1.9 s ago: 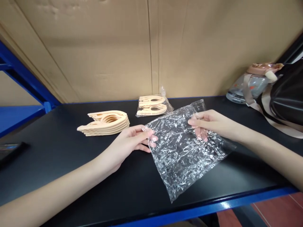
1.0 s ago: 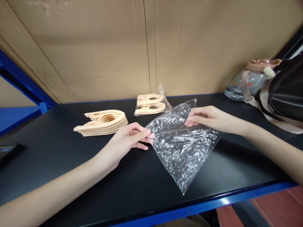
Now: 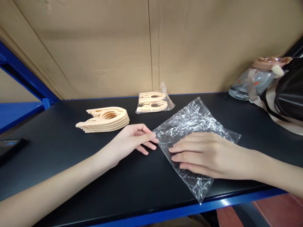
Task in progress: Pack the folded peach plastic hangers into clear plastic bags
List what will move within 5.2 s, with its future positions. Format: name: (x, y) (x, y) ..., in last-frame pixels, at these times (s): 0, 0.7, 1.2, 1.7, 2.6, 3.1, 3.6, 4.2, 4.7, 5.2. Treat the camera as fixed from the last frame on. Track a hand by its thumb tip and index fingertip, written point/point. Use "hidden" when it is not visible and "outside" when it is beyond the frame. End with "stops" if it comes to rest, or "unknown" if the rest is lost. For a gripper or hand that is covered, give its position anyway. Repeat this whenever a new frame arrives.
clear plastic bag: (193, 134) (192, 136) (185, 158) (185, 149) (190, 144) (186, 135) (185, 141) (184, 145) (179, 159) (179, 159)
left hand: (159, 134)/(153, 139) (157, 128)/(150, 133) (159, 136)/(153, 126) (155, 130)/(150, 119) (153, 126)/(152, 118) (155, 127)/(151, 133) (155, 128)/(153, 124) (149, 121)/(150, 118) (153, 137)/(154, 121) (164, 151)/(159, 127)
right hand: (183, 164)/(174, 160) (185, 172)/(179, 166) (182, 149)/(172, 132) (190, 121)/(190, 113) (193, 112)/(194, 113) (196, 106)/(202, 110) (193, 113)/(200, 117) (192, 111)/(202, 121) (194, 137)/(190, 139) (184, 120)/(185, 126)

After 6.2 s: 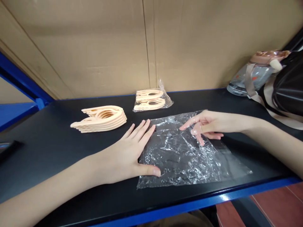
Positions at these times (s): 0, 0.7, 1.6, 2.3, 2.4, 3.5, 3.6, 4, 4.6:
clear plastic bag: (182, 151) (180, 148) (178, 146) (191, 146) (191, 145) (171, 145) (171, 153) (173, 162) (173, 162)
folded peach plastic hanger: (100, 114) (100, 114) (100, 114) (100, 114) (100, 114) (105, 101) (106, 99) (166, 125) (204, 101)
left hand: (163, 170)/(155, 126) (152, 186)/(156, 127) (160, 149)/(154, 116) (94, 117)/(99, 100) (92, 119)/(99, 103) unknown
right hand: (190, 132)/(179, 130) (189, 147)/(173, 129) (182, 160)/(164, 130) (202, 154)/(182, 136) (200, 150)/(182, 135) (215, 150)/(191, 136) (208, 145)/(192, 139) (187, 155)/(186, 128) (200, 124)/(195, 90)

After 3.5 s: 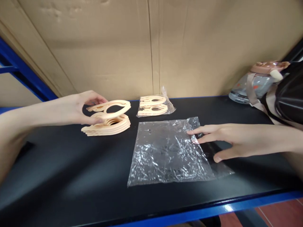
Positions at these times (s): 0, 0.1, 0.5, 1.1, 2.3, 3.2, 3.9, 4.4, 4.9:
clear plastic bag: (173, 151) (173, 158) (175, 167) (175, 167) (173, 159) (172, 158) (172, 159) (170, 158) (170, 155)
folded peach plastic hanger: (113, 107) (114, 106) (169, 132) (205, 111) (187, 136) (163, 135) (158, 138) (157, 137) (157, 135)
right hand: (216, 157)/(193, 143) (209, 152)/(194, 146) (189, 161)/(187, 135) (201, 131)/(197, 99) (204, 149)/(185, 120) (188, 139)/(179, 119) (188, 137)/(177, 123) (189, 139)/(176, 124) (190, 143)/(175, 125)

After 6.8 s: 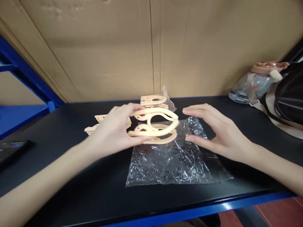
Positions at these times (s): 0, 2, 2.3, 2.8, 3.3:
folded peach plastic hanger: (153, 122) (203, 141) (203, 146) (194, 153) (174, 159)
left hand: (148, 136)/(143, 111) (145, 142)/(157, 133) (144, 143)/(156, 133) (137, 143)/(157, 133) (149, 160)/(155, 132)
right hand: (188, 139)/(181, 115) (211, 153)/(190, 120) (212, 159)/(189, 125) (213, 162)/(188, 124) (200, 162)/(179, 132)

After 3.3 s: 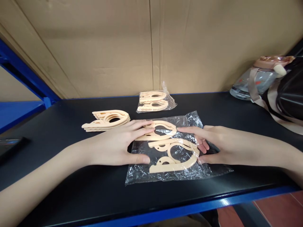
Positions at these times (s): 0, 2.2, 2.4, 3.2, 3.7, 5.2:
clear plastic bag: (170, 149) (171, 150) (171, 150) (172, 158) (173, 163) (174, 153)
folded peach plastic hanger: (174, 155) (158, 158) stops
folded peach plastic hanger: (107, 119) (107, 119) (107, 119) (110, 118) (166, 139) (202, 129)
left hand: (147, 156)/(154, 129) (146, 143)/(153, 117) (130, 119)/(133, 103) (111, 120)/(114, 107) (162, 154)/(169, 114) (146, 132)/(146, 130)
right hand: (200, 159)/(179, 128) (207, 162)/(177, 131) (206, 161)/(177, 131) unknown

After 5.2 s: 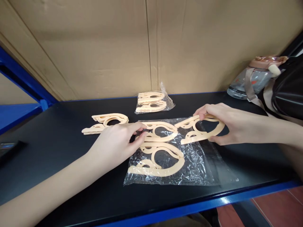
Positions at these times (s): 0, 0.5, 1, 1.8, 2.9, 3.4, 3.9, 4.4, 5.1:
folded peach plastic hanger: (158, 160) (159, 161) (162, 159) (162, 159) (162, 159) (162, 159) (162, 159) (165, 164) (164, 164)
folded peach plastic hanger: (200, 129) hidden hidden (163, 131) (161, 131) (160, 130) (160, 130) (161, 133) (159, 132)
left hand: (145, 133)/(145, 131) (149, 133)/(149, 127) (143, 134)/(145, 124) (139, 138)/(144, 123) (139, 140)/(133, 142) (139, 138)/(134, 144) (139, 124)/(143, 120) (141, 126)/(146, 124) (134, 126)/(145, 124)

